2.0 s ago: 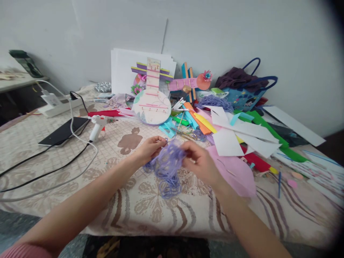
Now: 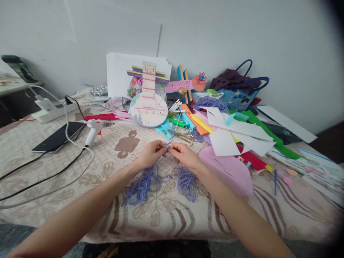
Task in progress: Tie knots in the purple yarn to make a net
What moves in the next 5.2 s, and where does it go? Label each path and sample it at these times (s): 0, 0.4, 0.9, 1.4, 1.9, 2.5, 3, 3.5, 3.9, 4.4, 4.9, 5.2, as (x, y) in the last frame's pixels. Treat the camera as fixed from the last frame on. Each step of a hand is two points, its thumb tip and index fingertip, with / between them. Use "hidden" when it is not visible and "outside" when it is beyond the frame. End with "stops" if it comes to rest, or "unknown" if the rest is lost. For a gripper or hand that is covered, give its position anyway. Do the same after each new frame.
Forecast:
purple yarn bundle: (147, 169) (147, 169) (147, 169) (147, 169) (147, 169) (147, 169) (147, 169) (141, 166) (158, 157) (159, 148) (146, 152) (146, 156)
left hand: (167, 149)/(166, 151) (166, 150)/(166, 151) (166, 150)/(166, 151) (167, 154)/(168, 156) (170, 160)/(175, 160) (171, 161)/(174, 161) (170, 162)/(175, 157) (138, 163)/(145, 166) (150, 153)/(156, 151) (154, 144)/(160, 138) (151, 151)/(148, 151) (154, 157)/(151, 157)

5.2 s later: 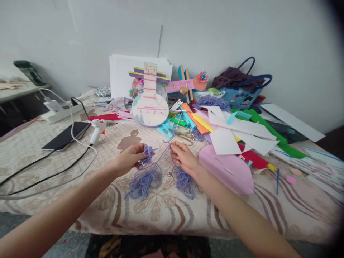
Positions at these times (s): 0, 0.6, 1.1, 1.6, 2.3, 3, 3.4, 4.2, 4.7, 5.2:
purple yarn bundle: (146, 154) (146, 159) (148, 162) (144, 155) (167, 188) (173, 197) stops
left hand: (154, 154)/(151, 155) (152, 159)/(150, 158) (153, 162)/(153, 161) (150, 156)/(149, 157) (165, 188)/(170, 180) (149, 161)/(152, 154) (169, 147)/(167, 148) (167, 148)/(164, 151) (167, 150)/(165, 152) (167, 152)/(165, 154)
right hand: (169, 145)/(173, 151) (169, 146)/(173, 151) (169, 146)/(173, 151) (168, 147)/(172, 152) (170, 145)/(173, 150) (170, 146)/(171, 151) (170, 147)/(170, 151) (166, 152)/(168, 153) (166, 153)/(167, 154) (169, 156)/(169, 155)

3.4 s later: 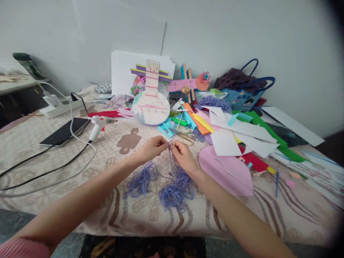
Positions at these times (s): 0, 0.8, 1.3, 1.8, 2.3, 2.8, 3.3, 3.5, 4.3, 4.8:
purple yarn bundle: (184, 181) (184, 181) (184, 181) (184, 181) (184, 181) (184, 181) (184, 181) (183, 178) (192, 173) (192, 178)
right hand: (171, 146)/(171, 151) (167, 151)/(168, 153) (166, 153)/(168, 153) (169, 155)/(169, 155) (172, 151)/(171, 153) (171, 148)/(170, 151) (171, 153)/(173, 150) (187, 184)/(180, 169) (197, 175)/(188, 170) (176, 152)/(173, 151)

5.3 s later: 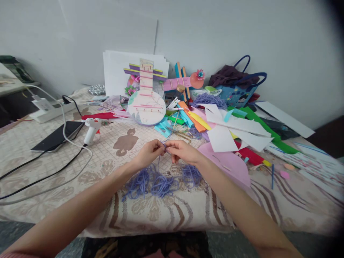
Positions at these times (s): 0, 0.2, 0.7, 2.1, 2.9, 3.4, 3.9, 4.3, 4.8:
purple yarn bundle: (138, 183) (138, 183) (138, 183) (138, 183) (159, 195) (134, 157) (136, 145) (135, 149) (122, 145)
left hand: (165, 149)/(164, 151) (164, 149)/(163, 150) (163, 150)/(162, 151) (160, 160)/(162, 160) (158, 191)/(162, 192) (133, 153)/(137, 148) (137, 139)/(141, 140) (138, 146)/(140, 148) (125, 140)/(125, 140)
right hand: (167, 150)/(163, 151) (165, 151)/(165, 154) (162, 151)/(165, 155) (166, 149)/(168, 151) (166, 150)/(168, 152) (166, 147)/(169, 151) (167, 146)/(170, 150) (168, 145)/(171, 149) (172, 142)/(174, 146)

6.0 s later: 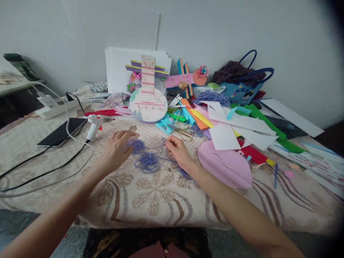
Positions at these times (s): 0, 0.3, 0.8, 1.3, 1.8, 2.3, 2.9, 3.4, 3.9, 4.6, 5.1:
purple yarn bundle: (147, 163) (151, 163) (149, 166) (149, 166) (149, 166) (149, 166) (164, 175) stops
left hand: (134, 145)/(137, 136) (149, 165)/(153, 160) (141, 155)/(144, 157) (135, 147)/(133, 148) (120, 143)/(117, 145) (125, 155)/(123, 153) (158, 180)/(166, 174) (128, 159)/(132, 157) (156, 162)/(155, 165) (132, 153)/(132, 155) (148, 163)/(151, 164)
right hand: (165, 142)/(167, 147) (165, 142)/(167, 147) (165, 143)/(167, 147) (166, 143)/(168, 147) (170, 140)/(172, 144) (171, 139)/(172, 143) (169, 141)/(170, 145) (168, 142)/(169, 146) (166, 143)/(166, 147) (176, 135)/(178, 139) (174, 137)/(175, 141)

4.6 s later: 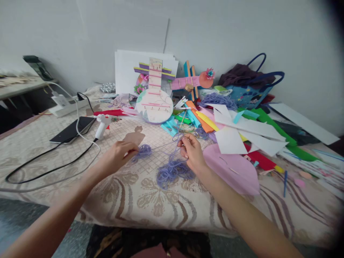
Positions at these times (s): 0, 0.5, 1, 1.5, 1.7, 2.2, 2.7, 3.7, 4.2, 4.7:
purple yarn bundle: (167, 176) (167, 176) (167, 176) (167, 176) (167, 176) (167, 176) (167, 176) (167, 176) (167, 176) (156, 166)
left hand: (138, 153)/(138, 154) (154, 163)/(157, 164) (157, 162)/(157, 166) (151, 128)/(149, 129) (164, 149)/(165, 146) (158, 152)/(163, 152) (165, 158)/(171, 159) (151, 156)/(153, 143) (152, 152)/(151, 141) (154, 165)/(160, 161)
right hand: (182, 137)/(183, 141) (180, 139)/(181, 143) (179, 138)/(180, 143) (177, 140)/(177, 144) (177, 140)/(177, 144) (178, 139)/(178, 144) (177, 135)/(177, 140) (177, 138)/(177, 143) stops

